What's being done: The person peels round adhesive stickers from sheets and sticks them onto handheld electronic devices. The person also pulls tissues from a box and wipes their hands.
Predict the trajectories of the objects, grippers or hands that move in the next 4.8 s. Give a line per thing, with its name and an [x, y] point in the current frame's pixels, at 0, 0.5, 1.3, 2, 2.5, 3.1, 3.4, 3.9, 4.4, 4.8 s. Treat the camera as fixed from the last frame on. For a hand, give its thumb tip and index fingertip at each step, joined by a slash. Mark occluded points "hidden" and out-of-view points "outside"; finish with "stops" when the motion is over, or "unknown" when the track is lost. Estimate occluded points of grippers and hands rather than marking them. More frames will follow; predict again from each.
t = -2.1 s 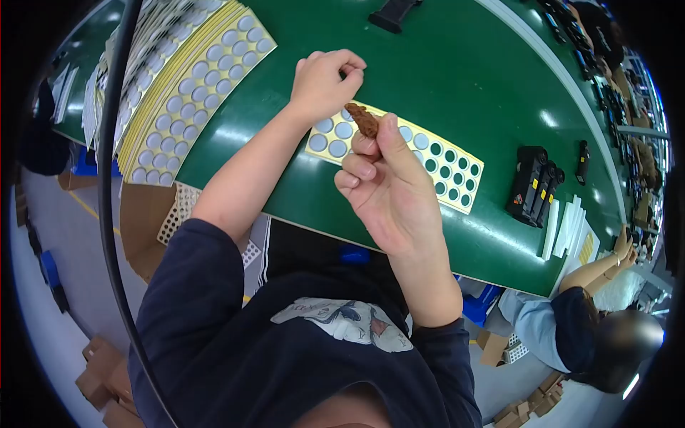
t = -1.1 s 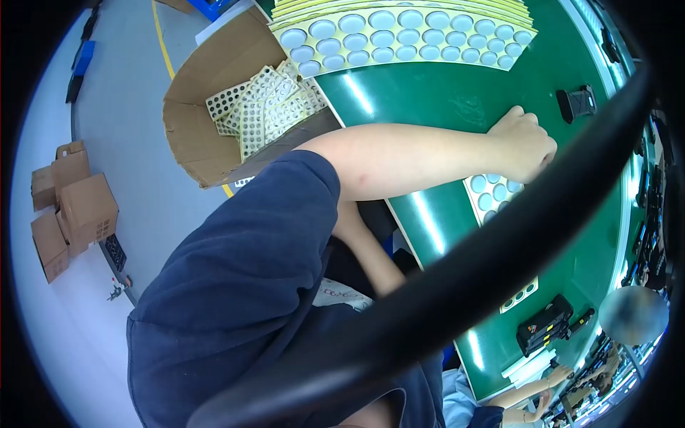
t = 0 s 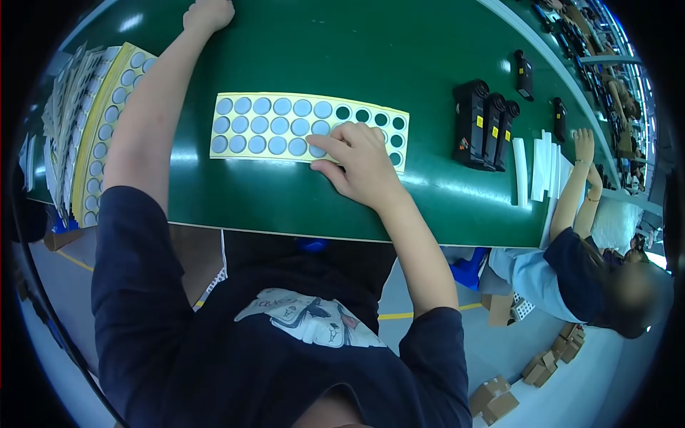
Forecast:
black handheld blower: hidden [301, 66] [326, 88] [260, 93] [306, 86] [301, 99] [294, 107] [312, 102] [313, 103] [288, 29]
round grey sticker: hidden [367, 129] [308, 69] hidden hidden hidden hidden hidden hidden hidden
round grey sticker: hidden hidden hidden hidden hidden hidden hidden [311, 86] [298, 69] hidden
left hand: [224, 2]/outside [316, 106]/[284, 56] [312, 133]/[294, 47] [247, 104]/[245, 82] [247, 70]/[269, 65] [308, 75]/[313, 57] [329, 100]/[325, 67] [283, 67]/[310, 58] [277, 73]/[309, 60] [300, 11]/[307, 21]
right hand: [318, 166]/[314, 146] [354, 133]/[376, 127] [311, 70]/[338, 80] [298, 158]/[294, 142] [310, 145]/[306, 123] [341, 153]/[343, 134] [339, 162]/[342, 141] [308, 88]/[322, 82] [292, 66]/[318, 71] [315, 141]/[318, 135]

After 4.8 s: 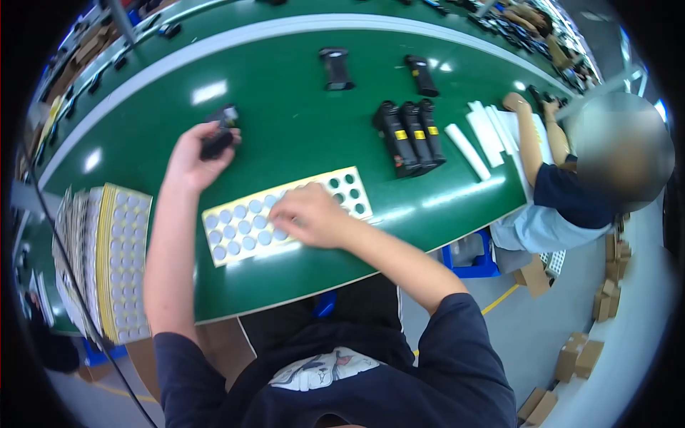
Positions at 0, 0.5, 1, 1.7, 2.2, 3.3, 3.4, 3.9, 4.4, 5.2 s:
black handheld blower: [219, 133] [177, 121] stops
black handheld blower: [336, 67] [336, 67] [314, 68] [257, 182] [272, 187] [274, 176] [275, 184] [265, 201] [152, 131] [161, 127]
black handheld blower: [421, 75] [421, 75] [421, 75] [421, 75] [421, 75] [421, 75] [421, 75] [421, 75] [421, 75] [285, 90]
round grey sticker: hidden hidden [287, 229] [242, 183] [235, 183] hidden hidden hidden hidden hidden
round grey sticker: hidden hidden hidden hidden hidden [267, 167] [245, 173] [259, 174] hidden hidden
left hand: [212, 118]/[222, 124] [318, 87]/[303, 66] [326, 75]/[307, 68] [264, 196]/[218, 159] [266, 204]/[221, 160] [221, 173]/[226, 150] [223, 176]/[229, 151] [239, 186]/[245, 160] [190, 138]/[181, 124] [317, 97]/[289, 76]
right hand: [278, 225]/[278, 219] [293, 246]/[289, 235] [291, 232]/[294, 222] [246, 190]/[252, 179] [229, 189]/[243, 182] [266, 171]/[275, 157] [245, 176]/[253, 166] [260, 172]/[288, 169] [264, 257]/[258, 247] [280, 247]/[277, 236]

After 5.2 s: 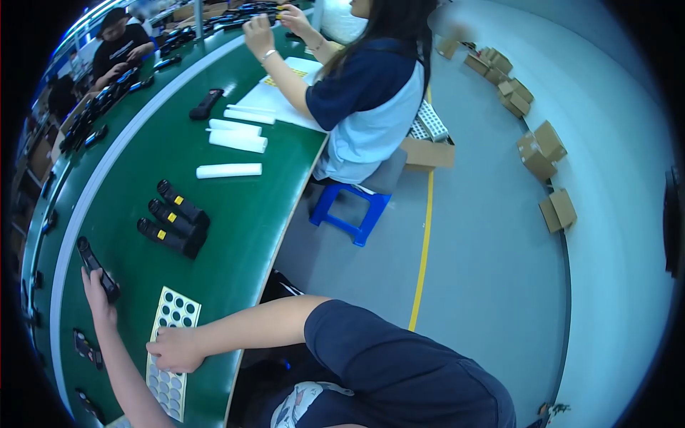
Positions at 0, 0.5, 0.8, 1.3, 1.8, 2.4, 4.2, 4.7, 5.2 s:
black handheld blower: [98, 270] [127, 370] [128, 373] [128, 384] [127, 388] [122, 370] [69, 289] stops
round grey sticker: hidden [157, 356] [155, 340] [122, 365] [119, 377] hidden hidden hidden hidden
left hand: [99, 269]/[86, 267] [129, 366]/[107, 353] [135, 371]/[110, 356] [142, 378]/[110, 371] [142, 384]/[106, 370] [118, 375]/[111, 362] unknown
right hand: [175, 373]/[168, 368] [165, 361]/[159, 349] [161, 349]/[155, 339] [124, 371]/[120, 358] [119, 379]/[119, 365] [160, 361]/[154, 357] [186, 314]/[185, 312] [183, 305]/[181, 298] unknown

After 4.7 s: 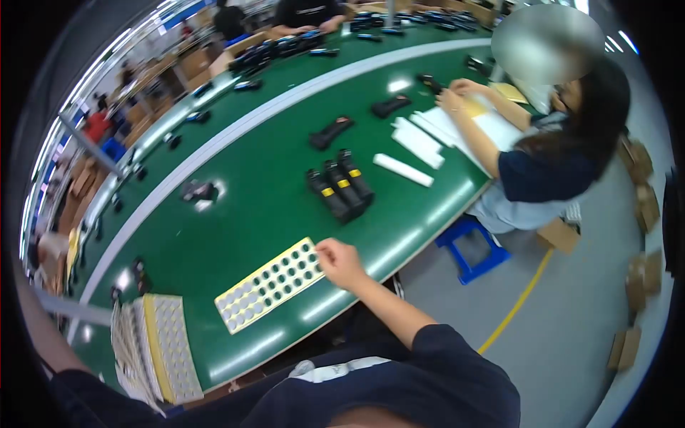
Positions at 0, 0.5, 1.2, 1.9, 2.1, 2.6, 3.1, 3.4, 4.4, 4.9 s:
green tissue pack: hidden hidden [285, 333] [274, 339] [279, 326] [279, 326] [177, 278] hidden hidden hidden
white tissues: hidden hidden [279, 322] [271, 325] [317, 286] [303, 305] [347, 262] [328, 270] [301, 306] [269, 325]

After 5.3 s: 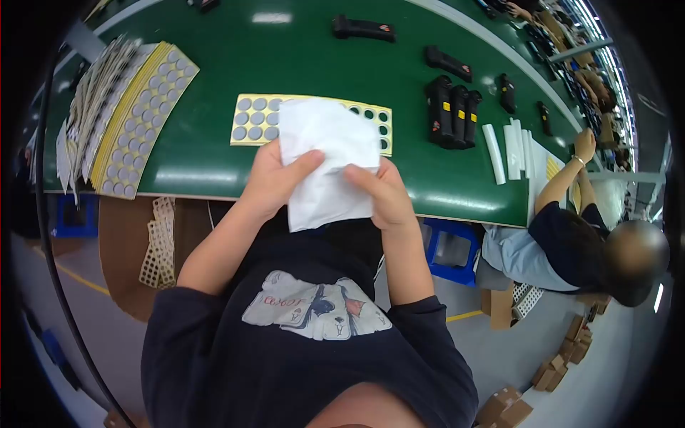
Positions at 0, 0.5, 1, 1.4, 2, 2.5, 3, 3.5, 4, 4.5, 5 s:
white tissues: [326, 160] [338, 187] [409, 250] [369, 227] [400, 265] [397, 239] [383, 255] [424, 328] [333, 210] outside [416, 192]
left hand: [316, 152]/[317, 133] [319, 204]/[318, 193] [282, 259]/[293, 242] [216, 255]/[316, 266] [290, 131]/[297, 94] [282, 140]/[292, 104] [282, 139]/[293, 106] [303, 150]/[310, 120] [305, 154]/[310, 120] [306, 161]/[308, 127] [306, 157]/[312, 119]
right hand: [365, 155]/[349, 144] [348, 198]/[373, 143] [465, 270]/[444, 258] [449, 305]/[402, 231] [371, 299]/[315, 276] [372, 258]/[331, 239] [360, 275]/[325, 266] [402, 335]/[371, 346] [337, 223]/[335, 216] [311, 402]/[289, 375] [441, 209]/[414, 172]

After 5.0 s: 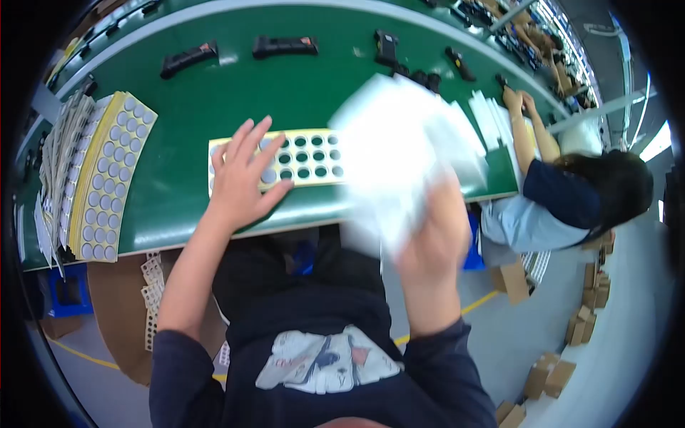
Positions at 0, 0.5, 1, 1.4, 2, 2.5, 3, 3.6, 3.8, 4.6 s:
black handheld blower: [188, 59] [188, 59] [188, 59] [188, 59] [171, 58] [238, 83] [262, 116] [239, 109] [239, 105] [248, 84]
white tissues: [398, 160] [267, 146] hidden hidden hidden hidden hidden hidden hidden hidden
round grey sticker: hidden hidden [262, 157] [262, 157] [283, 145] [300, 136] [247, 92] [226, 87] hidden hidden
round grey sticker: hidden hidden [269, 159] [269, 159] [269, 159] [269, 159] [269, 159] [269, 159] [281, 162] [260, 67]
left hand: [280, 178]/[277, 137] [261, 168]/[256, 134] [164, 328]/[145, 323] [191, 87]/[182, 69] [187, 62]/[168, 55] [257, 93]/[222, 60] [270, 128]/[241, 75] [245, 111]/[218, 81] [239, 100]/[217, 82] [244, 69]/[251, 71]
right hand: [428, 171]/[390, 140] [296, 160]/[285, 145] [243, 222]/[239, 200] [283, 179]/[275, 166] [283, 181]/[283, 171] [295, 150]/[306, 143] [255, 103]/[263, 99] [273, 172]/[266, 156] [277, 167]/[277, 153] [272, 125]/[282, 119]

